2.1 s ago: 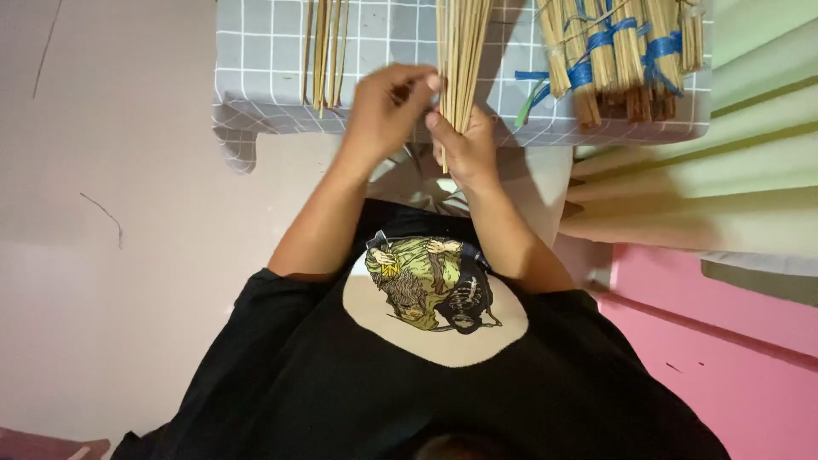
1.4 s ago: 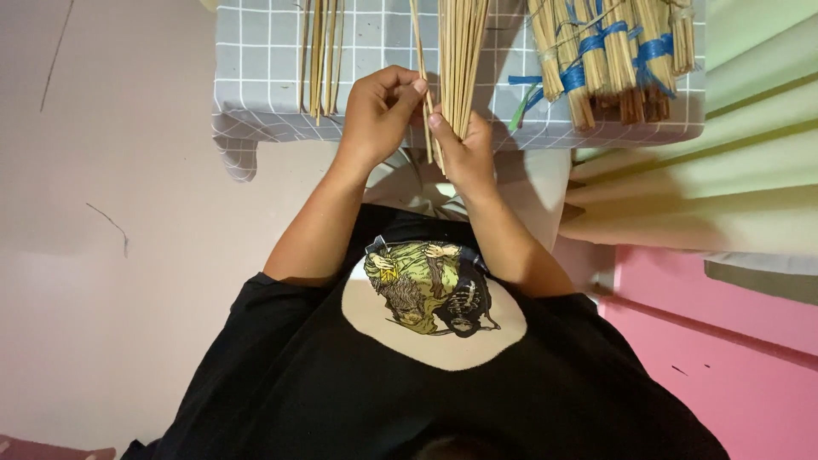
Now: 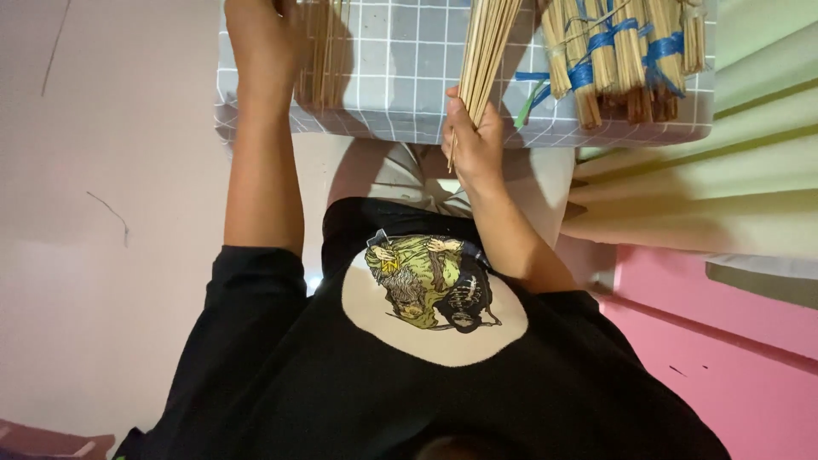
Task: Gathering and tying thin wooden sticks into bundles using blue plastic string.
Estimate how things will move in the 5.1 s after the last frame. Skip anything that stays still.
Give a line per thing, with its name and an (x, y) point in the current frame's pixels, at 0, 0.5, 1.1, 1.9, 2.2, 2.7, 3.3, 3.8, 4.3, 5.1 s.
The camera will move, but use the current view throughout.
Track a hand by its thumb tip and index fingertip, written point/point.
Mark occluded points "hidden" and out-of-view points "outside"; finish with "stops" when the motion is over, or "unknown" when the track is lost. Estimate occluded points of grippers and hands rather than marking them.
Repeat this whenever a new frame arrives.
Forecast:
loose bunch of wooden sticks: (486, 57) (460, 68) (492, 56) (461, 59) (469, 57) (491, 58) (481, 61) (498, 57) (470, 57) (488, 26)
thin wooden stick: hidden hidden hidden (439, 62) (407, 63) hidden hidden hidden hidden hidden
left hand: (273, 6)/(270, 14) (431, 90)/(439, 86) outside/(307, 12) (432, 91)/(438, 83) (408, 70)/(413, 74) (287, 18)/(283, 40) (389, 42)/(398, 58) (314, 21)/(314, 24) (444, 81)/(456, 82) (296, 15)/(296, 0)
right hand: (454, 100)/(450, 95) (429, 118)/(434, 101) (452, 102)/(452, 97) (432, 122)/(435, 118) (437, 114)/(439, 117) (454, 101)/(451, 100) (448, 110)/(441, 110) (468, 100)/(467, 85) (444, 108)/(442, 91) (459, 96)/(453, 83)

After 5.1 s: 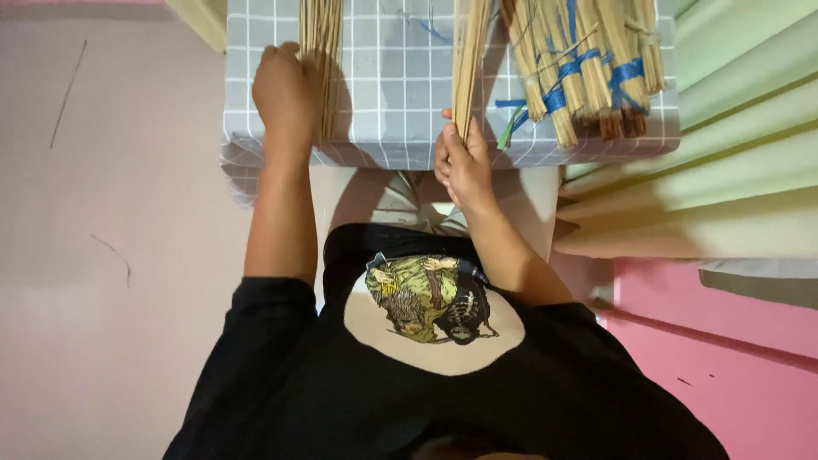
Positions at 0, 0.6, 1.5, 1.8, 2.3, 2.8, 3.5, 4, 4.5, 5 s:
loose bunch of wooden sticks: (469, 64) (440, 87) outside outside outside (480, 10) (444, 31) (479, 31) (445, 29) (466, 23)
pair of thin wooden sticks: hidden hidden hidden hidden hidden hidden hidden hidden (427, 28) (372, 18)
left hand: (298, 63)/(297, 50) (421, 116)/(427, 106) (279, 9)/(283, 22) (291, 33)/(288, 31) (424, 65)/(432, 72) (291, 27)/(287, 36) (427, 90)/(431, 88) (304, 40)/(313, 57) (432, 78)/(435, 69) (371, 48)/(379, 48)
right hand: (447, 126)/(441, 115) (424, 138)/(422, 121) (452, 70)/(441, 70) (446, 83)/(436, 90) (434, 77)/(424, 80) (459, 96)/(450, 98) (425, 109)/(429, 120) (455, 95)/(443, 87) (428, 98)/(430, 108) (441, 94)/(437, 93)

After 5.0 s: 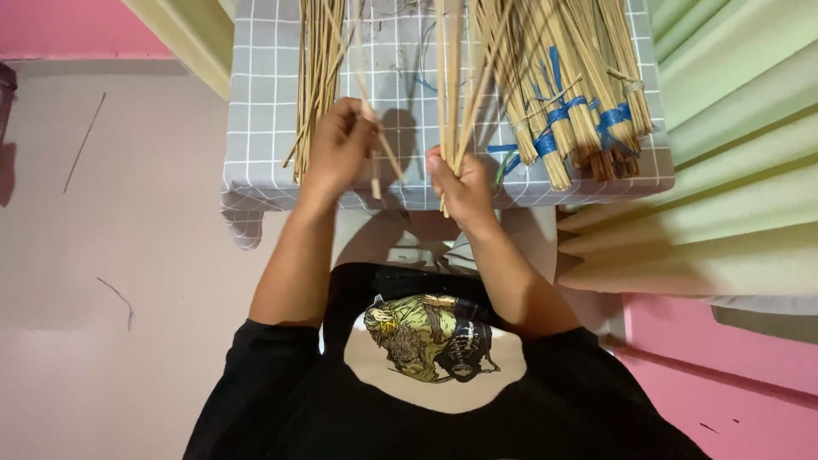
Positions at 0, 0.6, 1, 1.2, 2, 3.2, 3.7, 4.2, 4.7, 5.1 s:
loose bunch of wooden sticks: (455, 92) (465, 89) (464, 95) (452, 100) (449, 112) (472, 116) (444, 131) (495, 122) (486, 123) (445, 119)
thin wooden stick: hidden hidden hidden hidden hidden hidden (405, 123) (294, 99) (291, 107) (289, 115)
left hand: (365, 118)/(372, 118) (304, 109)/(305, 120) (301, 106)/(298, 109) (402, 141)/(399, 138) (363, 106)/(372, 118) (305, 103)/(303, 97) (414, 155)/(426, 166) (281, 116)/(289, 136) (277, 123)/(285, 136) (433, 168)/(435, 162)
right hand: (434, 157)/(430, 156) (440, 158)/(436, 156) (444, 157)/(435, 157) (435, 155)/(422, 159) (430, 165)/(422, 176) (452, 156)/(443, 136) (429, 177)/(415, 193) (470, 161)/(454, 163) (464, 164)/(454, 151) (431, 178)/(415, 193)

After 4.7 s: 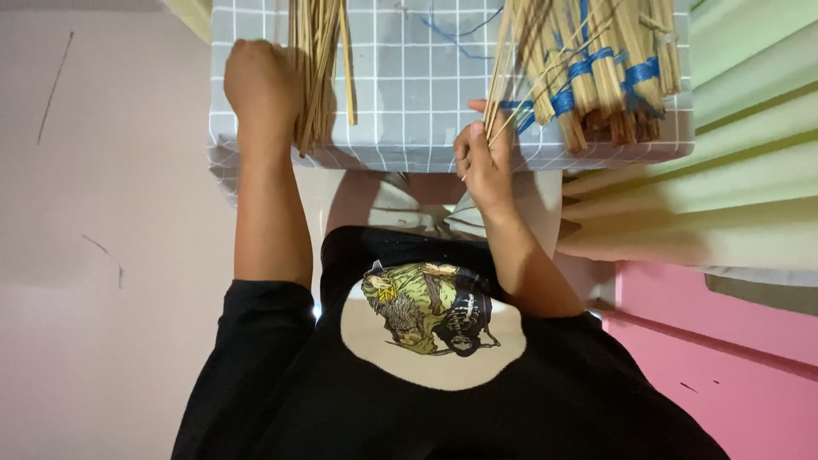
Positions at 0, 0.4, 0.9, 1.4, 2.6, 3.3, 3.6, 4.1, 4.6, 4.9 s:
loose bunch of wooden sticks: (505, 74) (458, 69) (488, 70) (454, 73) (433, 65) (430, 62) (371, 52) hidden hidden hidden
tapered bundle of wooden sticks: (533, 61) (533, 61) (533, 61) (533, 61) (533, 61) (533, 61) (533, 61) (537, 40) (521, 46) (545, 42)
thin wooden stick: hidden (422, 61) (284, 27) hidden hidden hidden hidden hidden hidden hidden
thin wooden stick: hidden hidden hidden hidden (422, 53) (283, 38) hidden hidden hidden hidden
left hand: (268, 67)/(278, 83) (444, 124)/(447, 118) (263, 34)/(269, 38) (432, 124)/(438, 131) (422, 107)/(431, 96) (282, 61)/(286, 88) (326, 52)/(328, 57) (461, 86)/(462, 85) (509, 81)/(501, 54) (478, 7)/(473, 1)
right hand: (477, 122)/(467, 106) (440, 136)/(420, 152) (469, 126)/(442, 127) (426, 145)/(409, 158) (427, 123)/(416, 121) (427, 94)/(416, 88) (370, 73)/(361, 74) (535, 66)/(569, 70) (522, 103)/(558, 44) (568, 111)/(571, 84)

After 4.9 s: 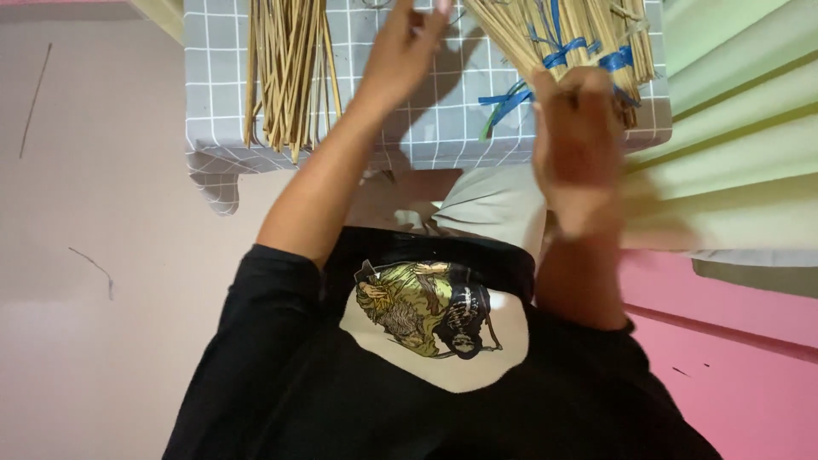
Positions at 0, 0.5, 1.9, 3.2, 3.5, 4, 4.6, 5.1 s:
tapered bundle of wooden sticks: (505, 32) (641, 12) outside (414, 34) (416, 48) (411, 53) (429, 57) (434, 62)
left hand: (443, 5)/outside (443, 23)/(449, 14) (421, 109)/(427, 96) (433, 113)/(425, 94) (429, 100)/(434, 76) (424, 88)/(416, 51) (418, 111)/(416, 109) (409, 99)/(418, 103)
right hand: (539, 104)/(539, 77) (700, 54)/(695, 39) (426, 113)/(425, 88) (414, 139)/(425, 104) (438, 119)/(439, 119) (424, 117)/(440, 75) (428, 125)/(454, 73) (438, 136)/(454, 76)

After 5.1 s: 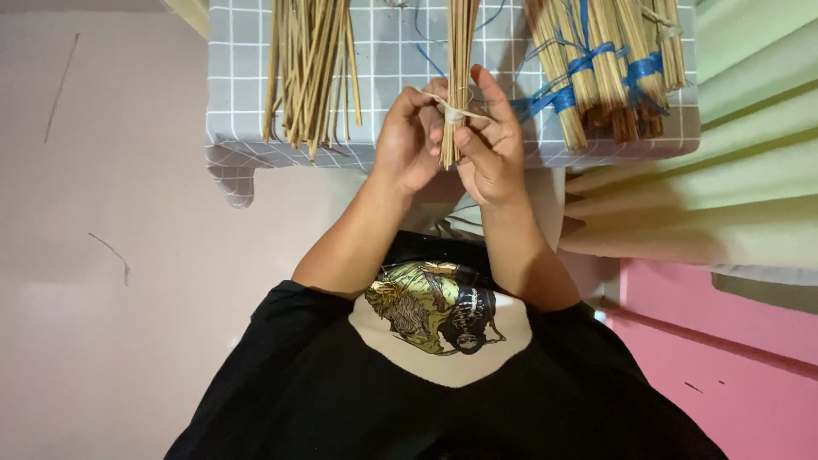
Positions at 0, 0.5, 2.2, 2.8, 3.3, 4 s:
tapered bundle of wooden sticks: (460, 57) (486, 59) (212, 53) (206, 108) (193, 105) (198, 88)
pale tying string: (455, 114) (473, 114) (404, 90) (381, 83) (375, 102) (691, 74)
left hand: (432, 95)/(441, 99) (444, 109)/(451, 110) (255, 27)/(302, 66) (229, 63)/(281, 93) (200, 74)/(255, 107) (200, 61)/(253, 96)
right hand: (460, 133)/(479, 72) (480, 136)/(503, 74) (536, 60)/(514, 21) (528, 95)/(510, 112) (539, 131)/(526, 116) (715, 27)/(714, 25)

